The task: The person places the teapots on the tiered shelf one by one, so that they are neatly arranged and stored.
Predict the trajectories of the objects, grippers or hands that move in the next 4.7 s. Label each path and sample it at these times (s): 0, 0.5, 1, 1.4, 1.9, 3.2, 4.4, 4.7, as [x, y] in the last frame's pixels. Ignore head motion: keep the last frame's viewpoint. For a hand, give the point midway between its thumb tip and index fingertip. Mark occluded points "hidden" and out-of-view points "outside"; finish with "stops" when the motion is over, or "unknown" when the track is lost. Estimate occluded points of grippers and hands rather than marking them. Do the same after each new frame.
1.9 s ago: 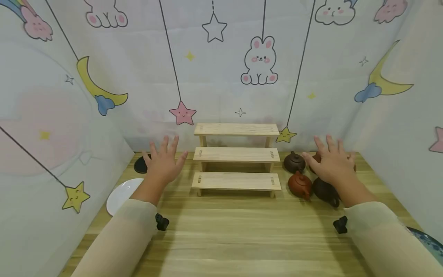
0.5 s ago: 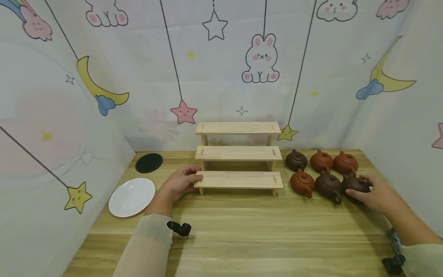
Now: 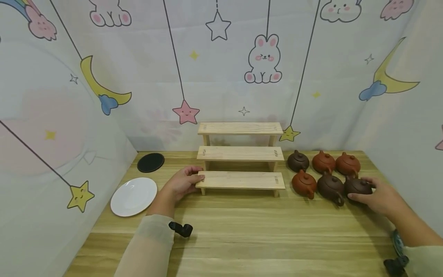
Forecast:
dark brown clay teapot: [357, 188] [343, 165] [280, 155] [245, 133] [224, 119] stops
right hand: [350, 183] [331, 161] [271, 151] [238, 131] [217, 118] [264, 152] [320, 176] [321, 180]

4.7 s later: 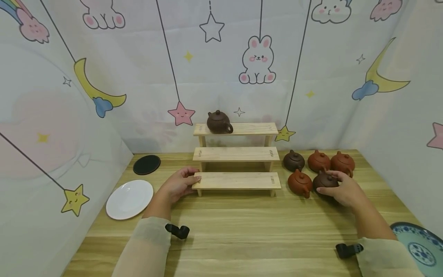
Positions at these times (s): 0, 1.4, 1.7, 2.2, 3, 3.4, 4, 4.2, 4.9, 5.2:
dark brown clay teapot: [325, 183] [271, 136] [258, 125] [252, 121] stops
red clay teapot: [300, 183] [300, 183] [300, 183] [300, 183] [300, 183] [300, 183] [300, 183] [298, 182] [300, 179] [292, 173]
right hand: [316, 179] [263, 132] [251, 121] [244, 118] [257, 124] [278, 149] [294, 168] [294, 174] [293, 174] [284, 168]

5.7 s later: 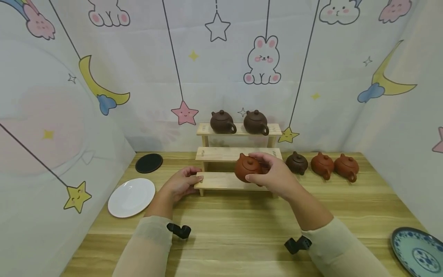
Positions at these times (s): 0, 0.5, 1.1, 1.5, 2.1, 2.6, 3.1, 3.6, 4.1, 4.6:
red clay teapot: [248, 168] [223, 150] [219, 149] stops
red clay teapot: [346, 166] [346, 166] [346, 166] [346, 166] [346, 166] [346, 166] [346, 166] [347, 157] [309, 158] [264, 157]
right hand: [243, 165] [217, 148] [213, 146] [228, 149] [310, 159] [346, 159] [338, 161] [342, 153] [303, 153] [261, 153]

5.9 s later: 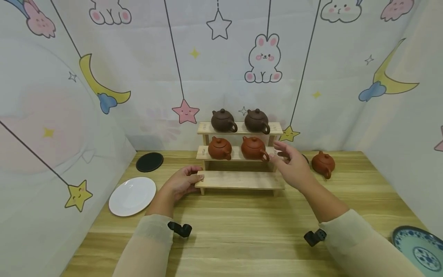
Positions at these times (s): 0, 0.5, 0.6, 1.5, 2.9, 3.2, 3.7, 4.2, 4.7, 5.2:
red clay teapot: [323, 163] [323, 163] [323, 163] [322, 163] [271, 186] [241, 186] [221, 177] stops
right hand: [267, 147] [308, 156] [313, 157] [318, 159] [267, 183] [237, 183] [216, 174] [215, 172] [237, 178] [290, 166]

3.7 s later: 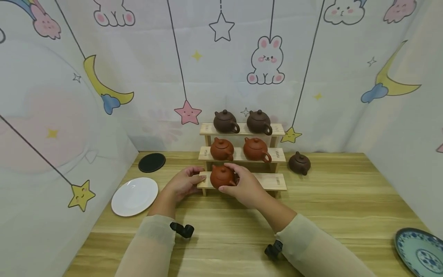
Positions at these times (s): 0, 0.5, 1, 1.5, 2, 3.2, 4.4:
dark brown clay teapot: [300, 163] [300, 163] [300, 163] [300, 163] [300, 163] [299, 162] [283, 182]
right hand: [218, 175] [217, 173] [239, 179] [292, 167] [299, 157] [292, 158] [275, 177]

